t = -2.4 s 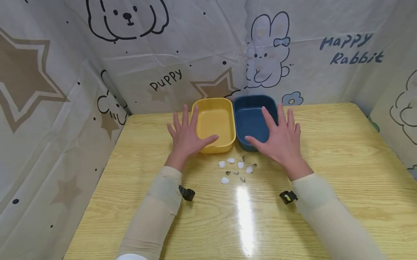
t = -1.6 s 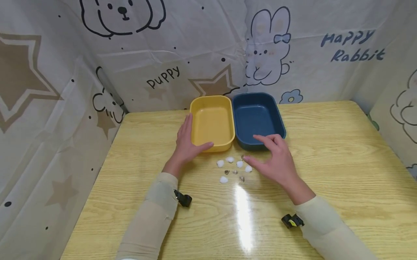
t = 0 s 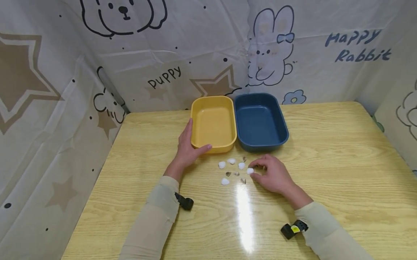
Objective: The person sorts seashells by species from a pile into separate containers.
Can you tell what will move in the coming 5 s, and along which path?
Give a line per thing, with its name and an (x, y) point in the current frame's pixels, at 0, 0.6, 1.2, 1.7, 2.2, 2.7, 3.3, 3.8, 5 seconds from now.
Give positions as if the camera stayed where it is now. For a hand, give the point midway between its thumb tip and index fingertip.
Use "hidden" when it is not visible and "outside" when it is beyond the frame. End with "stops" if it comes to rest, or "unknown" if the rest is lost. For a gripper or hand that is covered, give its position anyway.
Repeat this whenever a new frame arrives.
white seashell: (250, 170) (250, 171) (251, 170) (248, 168) (242, 159) (232, 143) (225, 126) (220, 116) (225, 111)
right hand: (248, 170) (249, 172) (250, 171) (247, 168) (242, 160) (233, 145) (226, 127) (221, 118) (225, 113)

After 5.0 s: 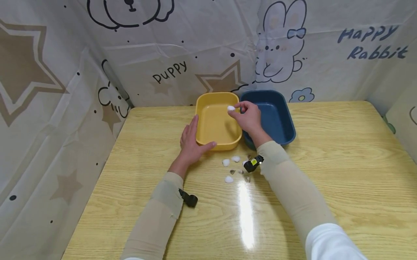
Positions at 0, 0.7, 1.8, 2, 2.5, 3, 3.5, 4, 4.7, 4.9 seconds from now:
white seashell: (231, 108) (232, 128) stops
right hand: (231, 110) (232, 108) (237, 111) (238, 114) (245, 129) (245, 145) (247, 156) (246, 161) stops

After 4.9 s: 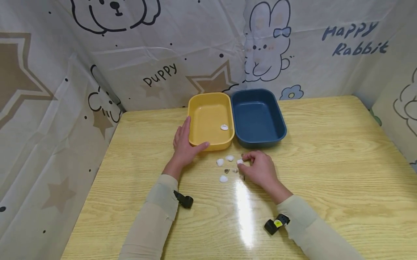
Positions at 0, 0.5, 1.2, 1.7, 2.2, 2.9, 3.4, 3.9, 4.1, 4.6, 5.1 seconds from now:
white seashell: (240, 162) (241, 162) (242, 164) (241, 162) (237, 156) (235, 137) (230, 126) (223, 116) (222, 112) (214, 112) (213, 114)
right hand: (240, 162) (240, 162) (240, 164) (239, 162) (236, 157) (234, 138) (230, 127) (224, 117) (222, 114) (214, 114) (213, 116)

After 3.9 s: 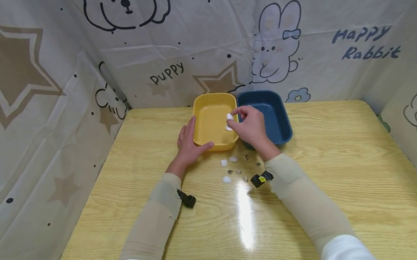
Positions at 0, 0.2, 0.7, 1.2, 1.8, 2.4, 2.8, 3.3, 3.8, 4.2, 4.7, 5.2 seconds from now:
white seashell: (229, 116) (228, 113) (219, 112) (219, 114) (223, 128) stops
right hand: (229, 118) (227, 115) (220, 114) (218, 116) (220, 113) (225, 116) (229, 121) (232, 134) (233, 146) (232, 152) (234, 154) (234, 158)

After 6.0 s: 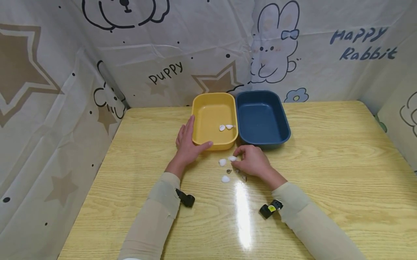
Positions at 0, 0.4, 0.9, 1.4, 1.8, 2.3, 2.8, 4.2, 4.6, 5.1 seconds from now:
white seashell: (233, 158) (232, 159) (233, 158) (232, 159) (231, 154) (228, 146) (224, 135) (214, 115) (213, 114) (208, 119)
right hand: (232, 159) (232, 160) (232, 159) (233, 161) (232, 155) (229, 148) (225, 137) (215, 117) stops

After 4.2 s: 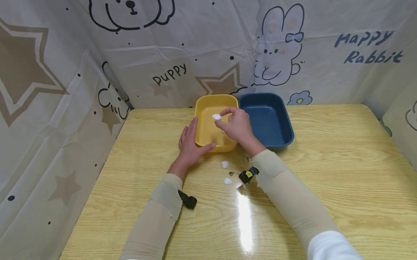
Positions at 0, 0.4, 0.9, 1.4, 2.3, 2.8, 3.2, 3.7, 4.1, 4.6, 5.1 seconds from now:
white seashell: (217, 117) (216, 115) (211, 121) (206, 126) stops
right hand: (218, 118) (217, 117) (216, 118) (217, 117) (219, 123) (221, 131) (224, 140) (225, 153) (226, 159) (226, 164) (225, 164)

